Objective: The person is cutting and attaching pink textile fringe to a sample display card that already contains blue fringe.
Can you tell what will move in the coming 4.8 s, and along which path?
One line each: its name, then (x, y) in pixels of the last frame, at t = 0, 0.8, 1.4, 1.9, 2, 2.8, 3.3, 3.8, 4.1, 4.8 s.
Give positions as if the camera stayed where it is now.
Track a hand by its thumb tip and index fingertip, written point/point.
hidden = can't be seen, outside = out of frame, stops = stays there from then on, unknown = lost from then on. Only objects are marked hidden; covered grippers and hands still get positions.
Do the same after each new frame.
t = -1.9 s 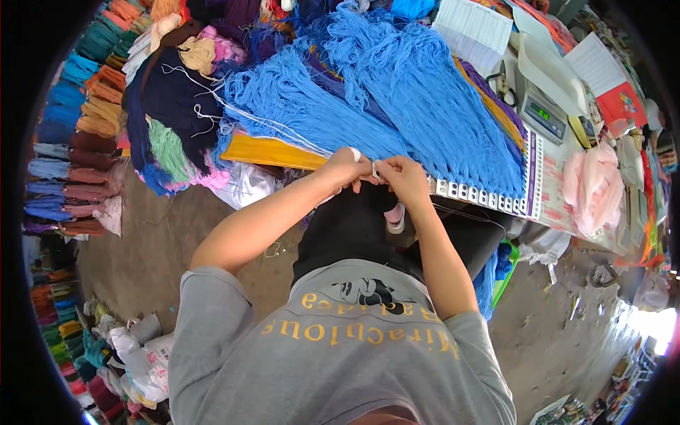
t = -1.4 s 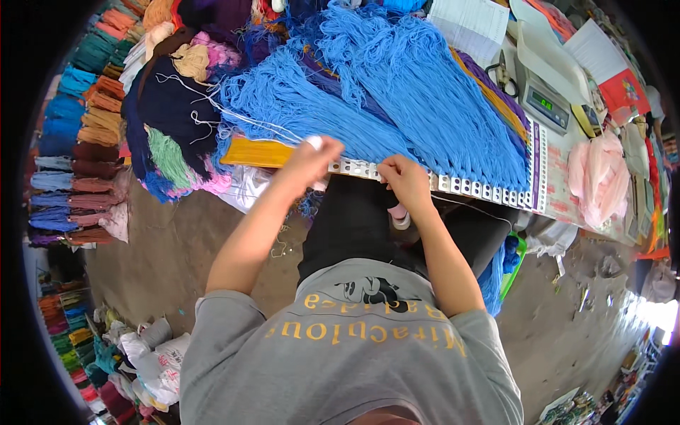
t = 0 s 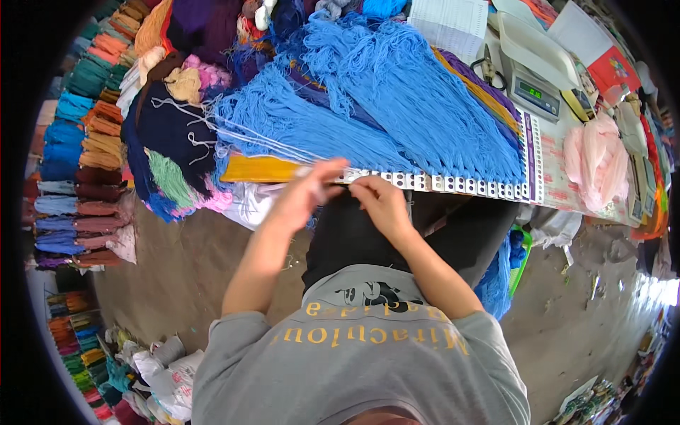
pale pink thread bundle: (308, 183) (329, 190) (337, 200) (348, 167) (350, 165) (294, 179) (328, 195) (342, 213) (315, 209) (353, 202)
pale pink strand: hidden (367, 197) (470, 210) (378, 175) (378, 175) (320, 150) hidden hidden hidden hidden
pale pink strand: hidden hidden hidden hidden hidden hidden hidden hidden (347, 222) (488, 222)
left hand: (316, 160)/(335, 160) (312, 149)/(342, 160) (342, 164)/(362, 172) (373, 173)/(377, 179) (375, 174)/(378, 181) (273, 134)/(281, 134) (342, 186)/(363, 188) (339, 180)/(368, 186) (304, 174)/(332, 202) (354, 162)/(377, 173)
right hand: (359, 186)/(357, 183) (401, 187)/(399, 189) (401, 175)/(397, 174) (385, 173)/(386, 174) (384, 173)/(385, 175) (386, 172)/(385, 177) (346, 208)/(345, 209) (363, 203)/(357, 212) (378, 201)/(369, 205) (417, 178)/(414, 177)

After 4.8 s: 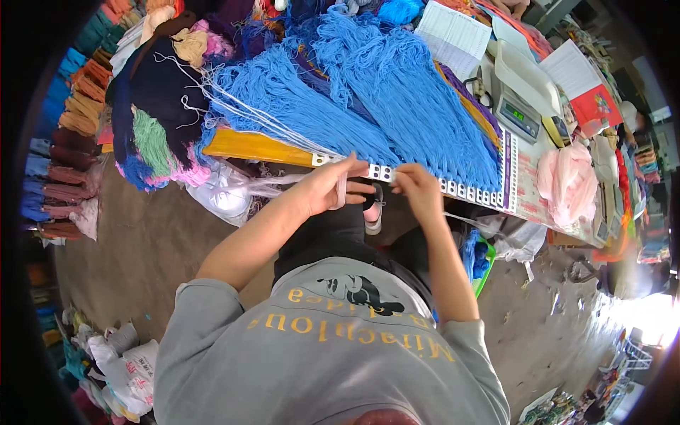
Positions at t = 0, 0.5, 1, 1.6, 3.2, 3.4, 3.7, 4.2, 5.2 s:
pale pink thread bundle: (340, 188) (349, 156) (322, 124) (259, 165) (272, 176) (274, 177) (347, 191) (352, 158) (237, 148)
pale pink strand: (467, 221) (376, 172) (370, 187) (295, 133) hidden hidden hidden hidden hidden
pale pink strand: hidden hidden hidden hidden (431, 201) (439, 215) (449, 222) (380, 174) (298, 131)
left hand: (349, 149)/(367, 164) (375, 165)/(374, 172) (351, 134)/(363, 133) (239, 111)/(249, 110) (218, 135)/(236, 141) (240, 127)/(260, 117) (369, 158)/(378, 171) (383, 170)/(382, 178) (224, 93)/(229, 95)
right hand: (405, 173)/(402, 173) (384, 168)/(383, 172) (384, 172)/(383, 175) (386, 168)/(382, 172) (544, 215)/(540, 223) (545, 218)/(542, 223) (397, 173)/(393, 177) stops

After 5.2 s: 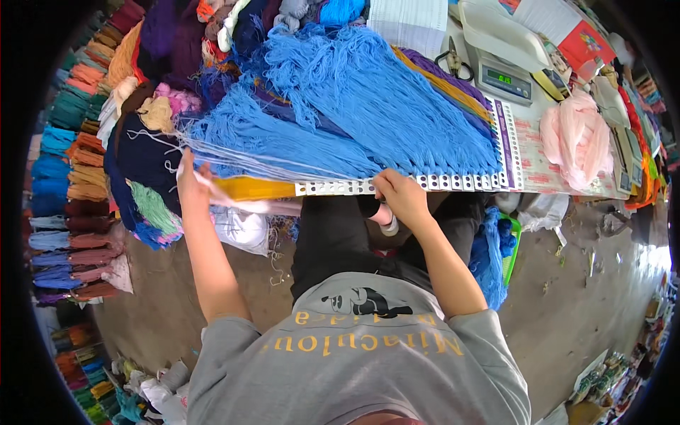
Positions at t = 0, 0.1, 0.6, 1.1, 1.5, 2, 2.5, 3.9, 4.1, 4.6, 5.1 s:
pale pink thread bundle: (225, 198) (233, 194) (333, 214) (335, 210) (241, 215) (349, 210) (328, 187) (265, 206) (288, 172) (271, 165) (308, 159)
pale pink strand: hidden hidden hidden (351, 202) (443, 203) (452, 214) (378, 183) (315, 172) hidden hidden hidden
left hand: (197, 153)/(203, 151) (219, 164)/(227, 158) (329, 179)/(361, 183) (321, 174)/(355, 178) (172, 193)/(187, 174) (356, 171)/(374, 180) (377, 183)/(377, 183) (254, 165)/(264, 162) (319, 171)/(319, 164) (291, 159)/(291, 157) (320, 155)/(317, 153)
right hand: (377, 181)/(377, 184) (373, 183)/(372, 184) (354, 208)/(350, 214) (368, 204)/(365, 213) (586, 221)/(577, 226) (392, 181)/(391, 182) (389, 176)/(390, 177) (388, 181)/(390, 180) (379, 190)/(388, 181) (375, 189)/(387, 178) (383, 189)/(391, 179)

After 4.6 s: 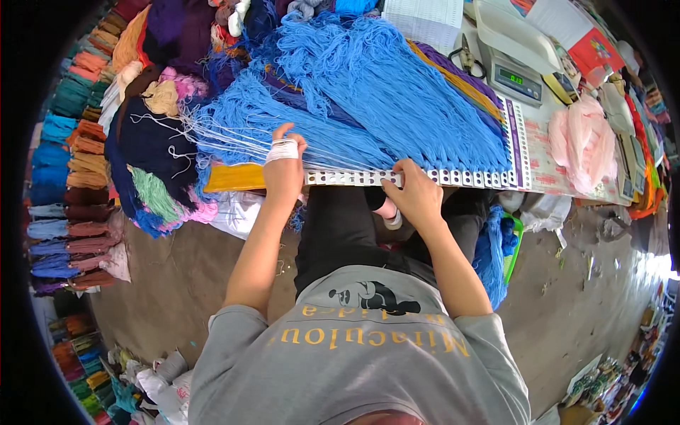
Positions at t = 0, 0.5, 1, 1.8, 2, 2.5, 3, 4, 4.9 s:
pale pink thread bundle: (283, 152) (321, 148) (204, 176) (246, 181) (314, 192) (347, 191) (290, 170) (358, 157) (258, 181)
pale pink strand: hidden hidden hidden hidden hidden (372, 187) (384, 182) (400, 174) (309, 148)
left hand: (304, 147)/(304, 144) (333, 145)/(331, 142) (182, 112)/(178, 105) (194, 140)/(210, 130) (295, 156)/(333, 158) (330, 152)/(365, 162) (312, 145)/(339, 144) (385, 165)/(387, 168) (247, 125)/(255, 123)
right hand: (389, 182)/(400, 171) (395, 182)/(404, 173) (393, 182)/(403, 176) (401, 175)/(400, 174) (369, 190)/(368, 188) (401, 185)/(398, 188) (509, 183)/(510, 177) (411, 174)/(414, 176) (406, 180)/(406, 177)

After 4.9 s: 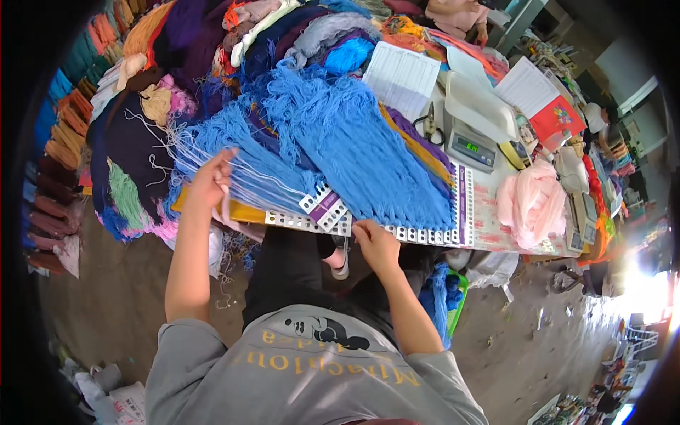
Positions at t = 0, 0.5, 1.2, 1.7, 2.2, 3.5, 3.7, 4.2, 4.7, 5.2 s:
pale pink thread bundle: (225, 207) (291, 211) (246, 203) (198, 190) (314, 226) (278, 208) (331, 240) (319, 215) (319, 174) (339, 189)
white perforated sample card: (308, 223) (314, 223) (319, 220) (323, 223) (331, 215) (331, 215) (325, 221) (330, 221) (336, 223) (340, 224)
sample card with blue fringe: (324, 207) (343, 217) (314, 217) hidden hidden hidden hidden hidden hidden hidden
pale pink strand: (276, 186) (288, 189) (314, 196) (268, 174) hidden hidden hidden hidden hidden hidden
pale pink strand: hidden hidden hidden hidden hidden hidden (435, 262) (382, 225) (374, 205) (381, 227)
left hand: (226, 151)/(233, 151) (336, 215)/(332, 213) (253, 182)/(266, 191) (188, 120)/(187, 121) (333, 220)/(350, 227) (298, 182)/(320, 189) (351, 210)/(362, 225) (371, 228)/(375, 234) (347, 185)/(352, 188) (366, 207)/(377, 204)
right hand: (358, 229)/(359, 227) (381, 227)/(379, 224) (351, 231)/(364, 223) (349, 230)/(361, 224) (330, 241)/(329, 240) (456, 240)/(458, 233) (385, 226)/(383, 228) (380, 222)/(379, 222) stops

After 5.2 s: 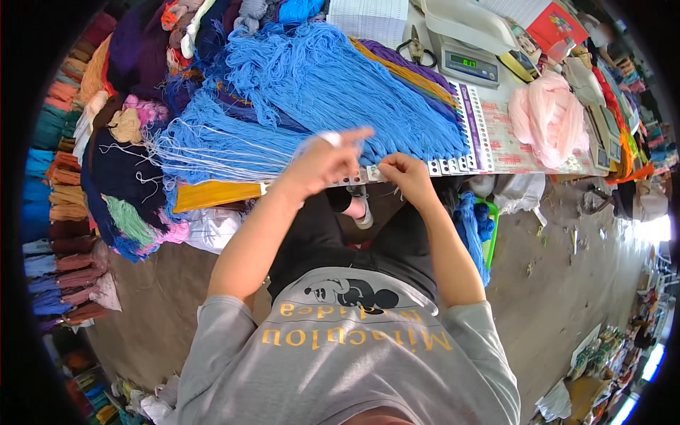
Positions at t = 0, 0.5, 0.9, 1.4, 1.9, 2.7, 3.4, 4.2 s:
pale pink thread bundle: (324, 140) (242, 153) (332, 174) (302, 193) (333, 192) (318, 165) (286, 170) (343, 183)
pale pink strand: (372, 170) (296, 121) stops
pale pink strand: hidden hidden hidden (397, 189) (474, 199) (384, 168) (337, 138) (299, 124)
left hand: (358, 152)/(371, 146) (226, 82)/(234, 87) (352, 156)/(378, 170) (268, 143)/(290, 158) (334, 148)/(357, 156) (377, 162)/(378, 168) (281, 112)/(289, 115) (345, 142)/(380, 156)
right hand: (382, 168)/(383, 168) (368, 178)/(378, 167) (352, 188)/(351, 187) (486, 184)/(480, 188) (418, 166)/(416, 164) (394, 166)/(395, 167) (395, 161)/(392, 169) (370, 183)/(365, 187)

